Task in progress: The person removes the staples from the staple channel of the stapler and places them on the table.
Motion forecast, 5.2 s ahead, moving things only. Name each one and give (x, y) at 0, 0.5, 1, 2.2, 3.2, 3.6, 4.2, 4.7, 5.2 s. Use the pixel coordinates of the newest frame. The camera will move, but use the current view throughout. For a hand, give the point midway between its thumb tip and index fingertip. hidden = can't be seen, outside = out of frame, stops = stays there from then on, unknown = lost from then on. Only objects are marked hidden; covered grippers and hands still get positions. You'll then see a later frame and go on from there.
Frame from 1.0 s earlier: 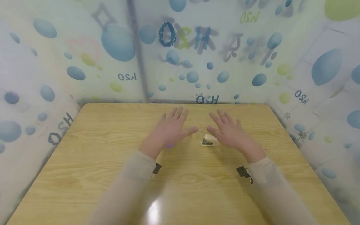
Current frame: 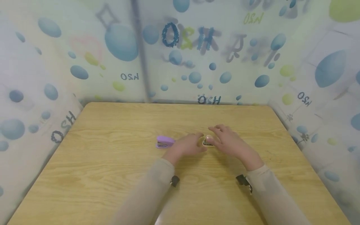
cream stapler: (209, 141) (209, 142) (209, 142) (209, 142) (210, 142) (212, 142) (214, 143) stops
right hand: (205, 133) (205, 138) (204, 138) (204, 139) (210, 136) (216, 134) (220, 134) (223, 134) (226, 135)

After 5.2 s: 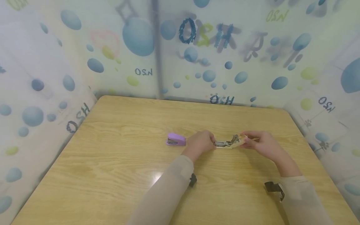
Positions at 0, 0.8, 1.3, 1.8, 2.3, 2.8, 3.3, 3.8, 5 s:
cream stapler: (229, 144) (230, 144) (229, 144) (220, 145) (220, 145) (219, 145) (219, 145) (219, 146) (231, 144)
silver strip of staples: hidden hidden hidden hidden hidden hidden (217, 143) (218, 143) (257, 133)
right hand: (239, 137) (243, 139) (230, 129) (220, 141) (220, 144) (219, 144) (214, 141) (216, 140) (257, 133)

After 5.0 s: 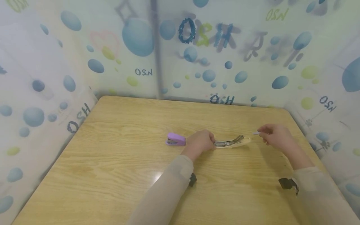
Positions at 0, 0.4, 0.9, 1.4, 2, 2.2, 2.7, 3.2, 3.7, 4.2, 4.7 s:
silver strip of staples: (256, 133) (253, 142) (250, 147) stops
left hand: (212, 146) (212, 147) (212, 147) (212, 147) (209, 141) (199, 130) (171, 125) (167, 131) (165, 140) (164, 142) (164, 143)
right hand: (257, 133) (252, 142) (250, 147) (249, 147) (249, 116) (235, 112) (195, 113) (171, 128) (165, 135) stops

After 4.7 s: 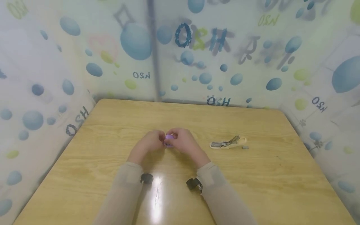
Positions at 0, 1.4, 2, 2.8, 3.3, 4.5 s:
right hand: (162, 138) (164, 139) (162, 138) (160, 138) (164, 136) (178, 135)

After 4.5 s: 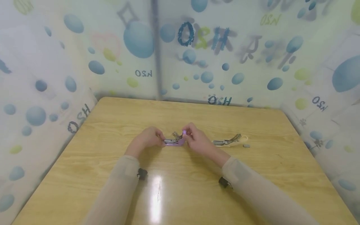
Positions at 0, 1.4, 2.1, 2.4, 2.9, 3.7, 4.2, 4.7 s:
purple stapler: (176, 141) (181, 141) (175, 143) (170, 143) stops
right hand: (180, 133) (191, 137) (172, 127) (166, 133) (168, 140) (169, 142) (168, 142) (165, 140)

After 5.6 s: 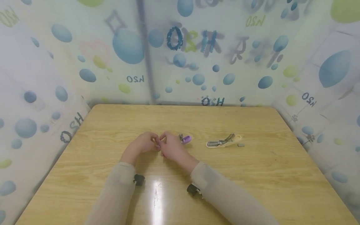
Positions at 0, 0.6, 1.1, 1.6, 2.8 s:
purple stapler: (185, 140) (174, 144) stops
silver strip of staples: (159, 142) (171, 123) (191, 120) (194, 130) (192, 146)
right hand: (155, 140) (169, 123) (190, 120) (193, 130) (192, 145)

